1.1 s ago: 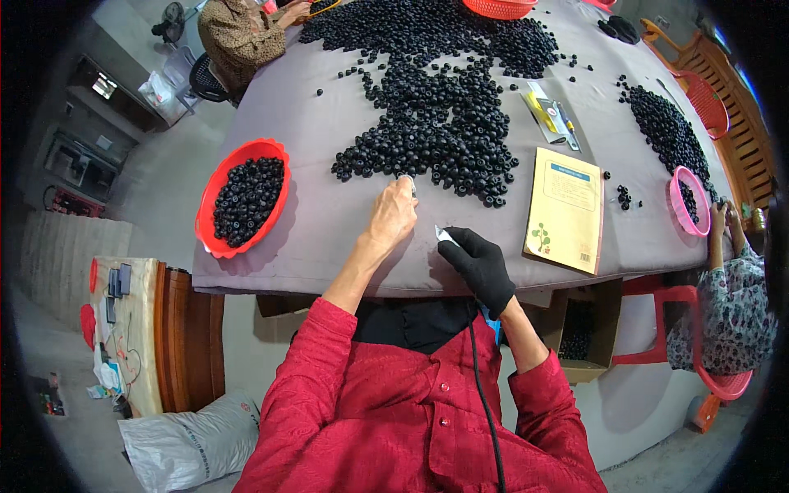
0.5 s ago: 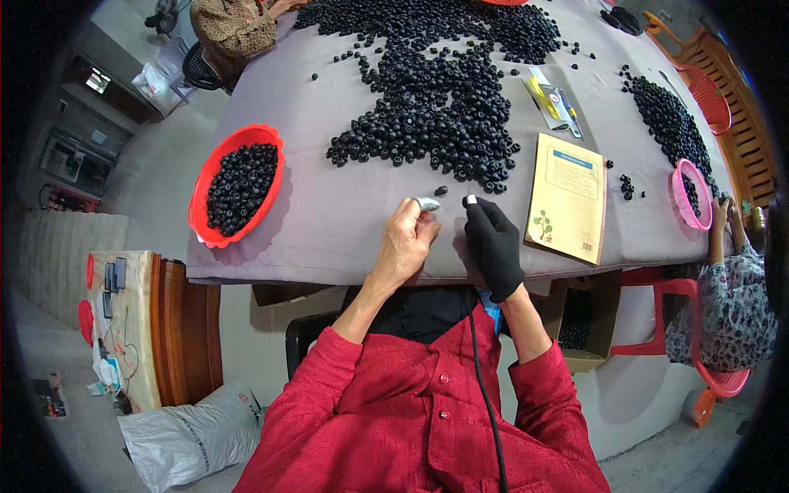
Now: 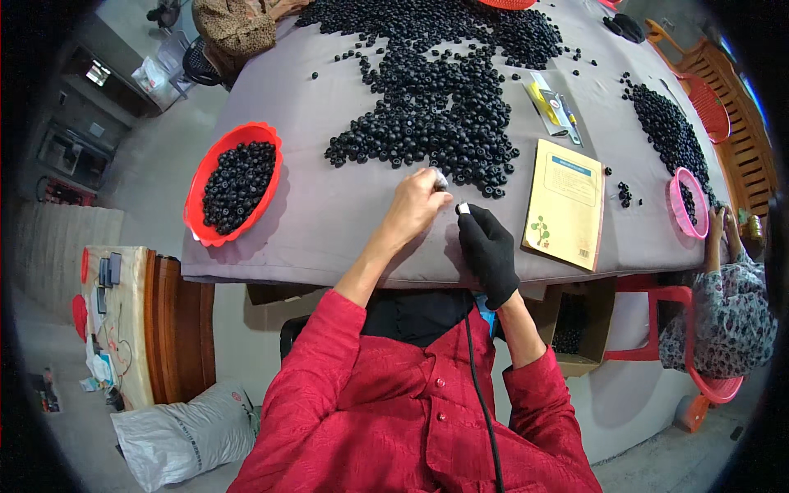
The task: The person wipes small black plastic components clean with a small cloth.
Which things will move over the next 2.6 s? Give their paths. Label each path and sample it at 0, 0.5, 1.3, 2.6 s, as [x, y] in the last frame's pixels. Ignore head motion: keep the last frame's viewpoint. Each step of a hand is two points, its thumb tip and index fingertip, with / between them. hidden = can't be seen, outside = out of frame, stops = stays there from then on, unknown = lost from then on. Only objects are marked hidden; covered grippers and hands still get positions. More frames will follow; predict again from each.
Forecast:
small white cloth: [464, 208] [454, 217] [438, 232] [434, 234]
small black plastic component: [442, 205] [442, 217] [429, 222] [425, 227]
left hand: [446, 194]/[439, 182] [438, 217]/[441, 215] [424, 224]/[428, 219] [425, 228]/[429, 227]
right hand: [464, 219]/[458, 214] [453, 229]/[450, 218] [442, 243]/[439, 229] [438, 247]/[435, 231]

